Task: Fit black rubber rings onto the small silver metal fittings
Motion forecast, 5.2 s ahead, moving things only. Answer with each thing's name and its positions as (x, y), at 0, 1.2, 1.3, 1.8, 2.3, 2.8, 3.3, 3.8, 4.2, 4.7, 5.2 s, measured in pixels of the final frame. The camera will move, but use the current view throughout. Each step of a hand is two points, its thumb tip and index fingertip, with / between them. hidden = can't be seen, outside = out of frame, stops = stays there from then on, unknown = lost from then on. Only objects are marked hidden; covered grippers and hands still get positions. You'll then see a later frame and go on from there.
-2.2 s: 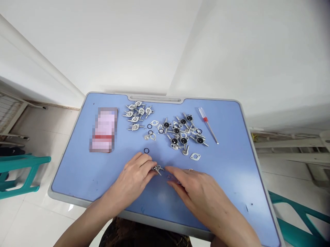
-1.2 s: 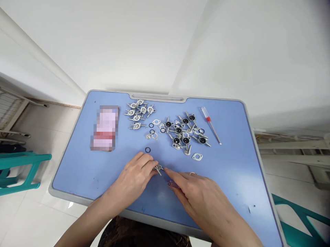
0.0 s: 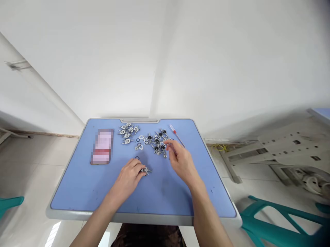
right hand: (170, 148)/(165, 144) (148, 146)/(150, 151) (152, 145)/(156, 153) (153, 142)/(149, 141) (150, 142)/(149, 144) (150, 165)/(149, 169) (148, 166)/(151, 170) stops

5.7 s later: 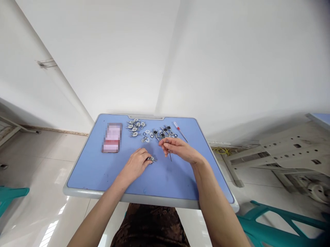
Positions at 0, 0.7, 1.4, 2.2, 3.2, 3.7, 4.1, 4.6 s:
small purple-handled screwdriver: (169, 152) (161, 147) (158, 149) stops
right hand: (163, 145)/(159, 145) (156, 147)/(154, 145) (155, 147)/(155, 146) (155, 149)/(151, 143) (154, 151)/(148, 145) (156, 151)/(147, 143) (157, 151)/(148, 143) (156, 150)/(150, 143)

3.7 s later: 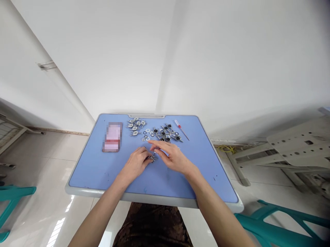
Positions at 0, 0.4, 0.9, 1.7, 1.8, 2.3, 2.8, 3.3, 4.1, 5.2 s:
right hand: (155, 150)/(146, 142) (156, 150)/(147, 142) (156, 148)/(150, 142) (154, 150)/(149, 145) (154, 151)/(149, 144) (153, 151)/(150, 146) (153, 149)/(152, 145) (152, 147)/(151, 144) (157, 150)/(151, 145) (154, 146)/(168, 156)

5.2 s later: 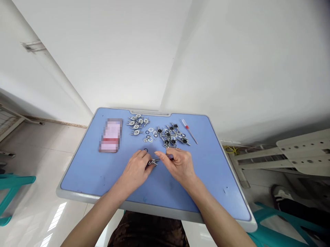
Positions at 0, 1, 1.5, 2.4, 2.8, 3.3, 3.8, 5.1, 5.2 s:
small purple-handled screwdriver: (166, 157) (173, 150) (171, 154) (158, 157) (157, 154) (171, 145) (165, 153) stops
right hand: (158, 150)/(173, 163) (178, 138)/(186, 156) (167, 144)/(165, 145) (158, 160)/(157, 163) (159, 157)/(157, 156) (169, 145)/(168, 146) (164, 153)/(160, 154) stops

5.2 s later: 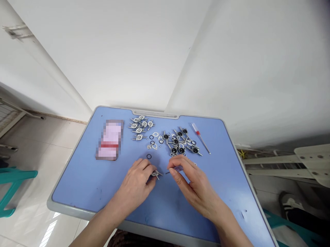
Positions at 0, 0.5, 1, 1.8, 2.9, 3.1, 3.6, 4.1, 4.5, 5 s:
small purple-handled screwdriver: (174, 172) (164, 173) (161, 173) (165, 175) (168, 171) (167, 173) (168, 178) (167, 181) (168, 178) (167, 174)
right hand: (171, 169)/(167, 171) (164, 171)/(159, 173) (168, 172)/(160, 175) (172, 174)/(164, 176) (171, 170)/(164, 172) (168, 170)/(164, 174) (169, 176)/(165, 182) (170, 179)/(165, 185) (168, 176)/(164, 181) (168, 172)/(163, 176)

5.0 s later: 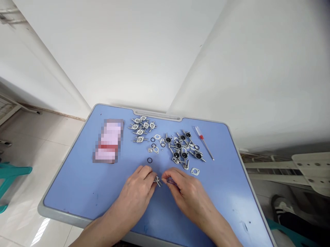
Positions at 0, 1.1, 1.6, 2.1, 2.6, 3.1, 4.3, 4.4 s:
small purple-handled screwdriver: (169, 180) (175, 175) (182, 165) (177, 174) (172, 176) (171, 175) (198, 174) (198, 174)
right hand: (170, 178)/(164, 182) (167, 177)/(166, 173) (178, 166)/(169, 168) (175, 171)/(166, 163) (169, 176)/(159, 167) (169, 176)/(159, 165) (224, 151)/(213, 151) (229, 144)/(219, 144)

